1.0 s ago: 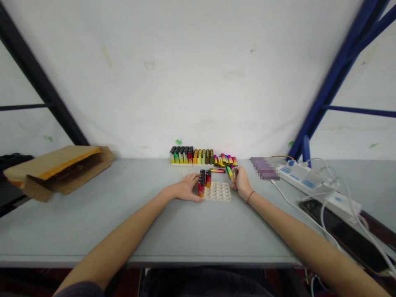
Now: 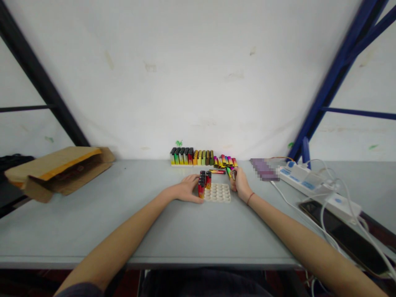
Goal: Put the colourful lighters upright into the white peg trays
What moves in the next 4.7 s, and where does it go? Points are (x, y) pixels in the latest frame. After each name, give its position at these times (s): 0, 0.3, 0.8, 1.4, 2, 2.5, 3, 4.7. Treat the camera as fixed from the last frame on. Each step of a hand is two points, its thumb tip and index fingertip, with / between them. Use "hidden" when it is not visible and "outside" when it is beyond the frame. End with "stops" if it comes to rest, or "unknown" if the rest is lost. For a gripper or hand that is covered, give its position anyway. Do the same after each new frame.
grey and yellow lighter: (234, 177) (235, 177) (235, 177) (226, 176) (210, 185) stops
right hand: (235, 168)/(234, 176) (235, 169)/(236, 177) (235, 169)/(236, 176) (224, 171)/(226, 174) (212, 183)/(210, 180) (216, 177)/(213, 170) (223, 174)/(226, 176) unknown

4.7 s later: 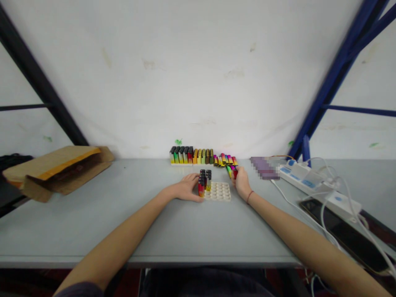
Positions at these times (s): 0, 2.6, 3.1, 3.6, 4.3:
red and yellow lighter: hidden hidden (235, 175) (227, 175) (209, 185)

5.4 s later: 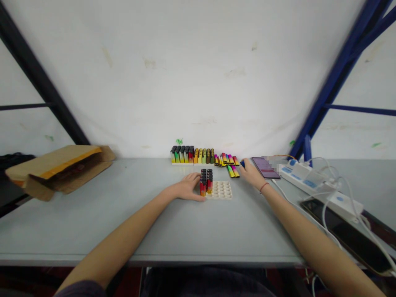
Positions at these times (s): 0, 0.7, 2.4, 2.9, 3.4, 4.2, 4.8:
blue and yellow lighter: (243, 165) (233, 169) hidden (237, 173) (237, 173) (225, 178) (215, 183)
right hand: (240, 167)/(240, 166) (228, 165)/(229, 170) unknown

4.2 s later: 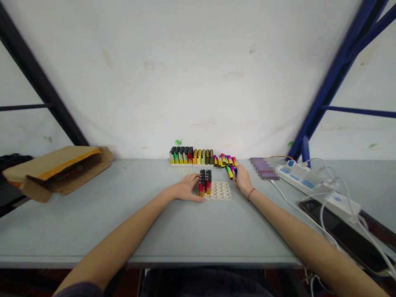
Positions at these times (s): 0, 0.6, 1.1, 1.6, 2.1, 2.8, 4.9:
blue and yellow lighter: (225, 179) (214, 184) (211, 191) stops

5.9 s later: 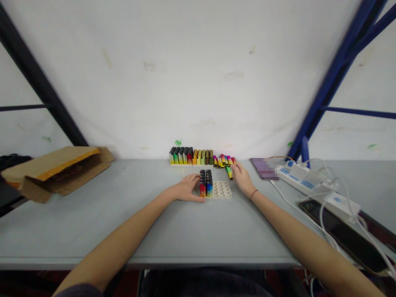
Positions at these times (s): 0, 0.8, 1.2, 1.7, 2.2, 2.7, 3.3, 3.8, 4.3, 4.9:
purple and yellow lighter: (234, 166) (216, 177) stops
green and yellow lighter: (229, 172) (229, 172) (229, 172) (234, 173) (233, 169) (234, 169) (236, 170) stops
right hand: (229, 166)/(232, 169) (216, 177)/(215, 172) (226, 177)/(218, 169) (234, 175)/(232, 172) (232, 172)/(228, 166) (228, 167)/(227, 167) unknown

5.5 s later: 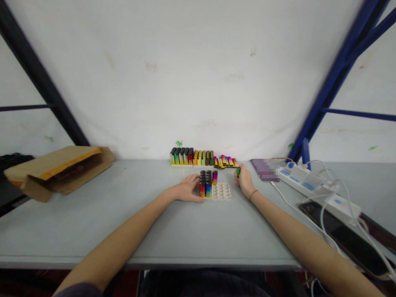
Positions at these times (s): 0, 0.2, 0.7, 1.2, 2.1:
green and yellow lighter: (238, 173) (235, 168) (218, 181) stops
right hand: (240, 163)/(236, 174) (232, 164)/(232, 168) (219, 178)/(218, 175) (217, 180)/(214, 175) (234, 170)/(231, 162)

